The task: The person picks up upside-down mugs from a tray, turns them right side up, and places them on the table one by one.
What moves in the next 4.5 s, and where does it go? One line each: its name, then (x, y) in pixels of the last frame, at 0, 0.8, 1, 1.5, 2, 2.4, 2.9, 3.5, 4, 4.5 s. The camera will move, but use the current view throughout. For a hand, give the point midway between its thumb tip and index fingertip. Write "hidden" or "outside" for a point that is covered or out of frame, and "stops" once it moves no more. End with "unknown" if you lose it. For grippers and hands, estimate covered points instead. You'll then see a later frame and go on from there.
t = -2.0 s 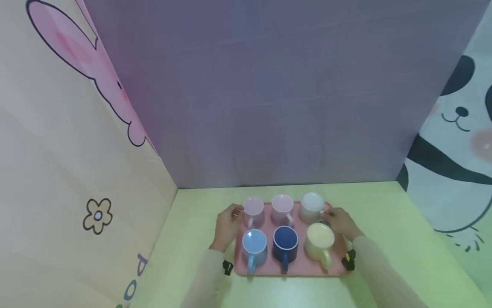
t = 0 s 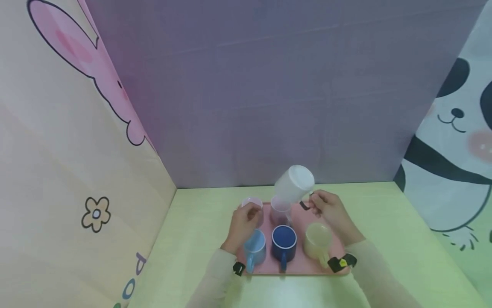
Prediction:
white mug with black handle: (294, 185) (275, 189) (275, 189) (276, 188) (279, 190) (278, 192) (232, 186) (220, 198) (221, 203) (221, 203)
left hand: (263, 210) (284, 212) (283, 213) (281, 212) (282, 213) (278, 213) (235, 203) (220, 208) stops
right hand: (311, 198) (293, 205) (293, 206) (293, 206) (292, 207) (290, 210) (313, 213) (324, 217) (326, 220) (326, 222)

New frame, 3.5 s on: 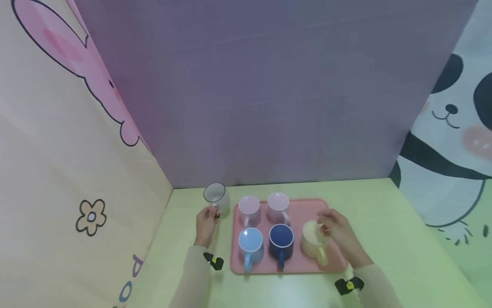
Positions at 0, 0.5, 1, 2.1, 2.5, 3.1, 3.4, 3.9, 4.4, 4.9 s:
pink mug: (249, 210) (249, 210) (249, 210) (249, 210) (249, 210) (247, 210) (244, 202) (243, 184) (251, 179) (265, 181)
left hand: (217, 208) (218, 211) (218, 212) (249, 220) (249, 220) (243, 216) (240, 211) (239, 198) (246, 194) (256, 196)
right hand: (321, 215) (323, 218) (323, 220) (322, 220) (320, 220) (321, 221) (321, 221) (319, 220) (317, 220) (311, 221)

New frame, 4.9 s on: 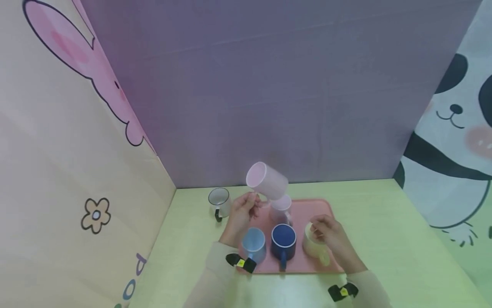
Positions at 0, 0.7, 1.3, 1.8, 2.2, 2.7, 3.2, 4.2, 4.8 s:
pink mug: (267, 181) (280, 186) (287, 190) (290, 194) (294, 194) (308, 191) (341, 192) (347, 199) (347, 199)
left hand: (258, 196) (269, 201) (273, 206) (277, 209) (287, 213) (283, 216) (260, 211) (249, 220) (250, 227)
right hand: (313, 221) (306, 220) (298, 215) (300, 208) (305, 205) (318, 205) (344, 207) (350, 206) (351, 205)

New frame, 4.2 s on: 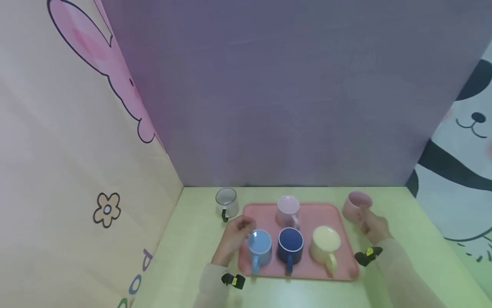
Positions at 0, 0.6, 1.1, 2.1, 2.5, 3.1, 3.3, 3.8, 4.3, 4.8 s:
light blue mug: (260, 247) (260, 247) (260, 247) (260, 247) (261, 243) (260, 245) (259, 244) (261, 231) (269, 216) (284, 204)
left hand: (256, 222) (257, 229) (252, 239) (260, 260) (260, 261) (256, 257) (254, 254) (253, 241) (259, 225) (271, 213)

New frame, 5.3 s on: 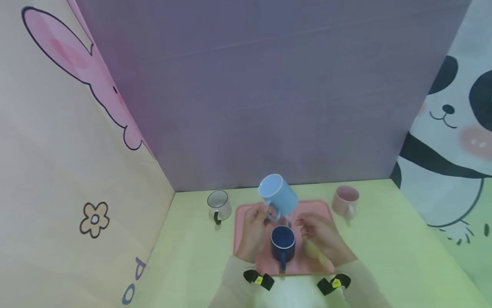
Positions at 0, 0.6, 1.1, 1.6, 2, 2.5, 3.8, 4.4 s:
light blue mug: (278, 195) (286, 197) (291, 200) (288, 202) (293, 204) (329, 199) (360, 228) (362, 226)
left hand: (271, 208) (278, 209) (277, 213) (281, 221) (290, 226) (270, 226) (259, 240) (263, 245)
right hand: (300, 216) (296, 212) (299, 208) (301, 208) (309, 207) (343, 207) (369, 229) (370, 225)

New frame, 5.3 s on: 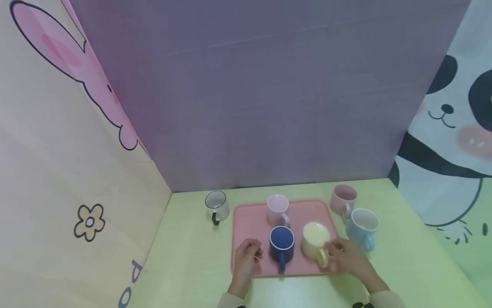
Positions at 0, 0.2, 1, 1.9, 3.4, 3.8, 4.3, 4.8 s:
pale yellow mug: (315, 240) (315, 240) (314, 240) (313, 234) (297, 204) (291, 204) (288, 205) (284, 209)
left hand: (261, 243) (261, 242) (261, 243) (260, 240) (271, 229) (281, 227) (287, 229) (282, 232)
right hand: (327, 246) (323, 250) (320, 255) (322, 243) (316, 216) (311, 218) (308, 222) (302, 229)

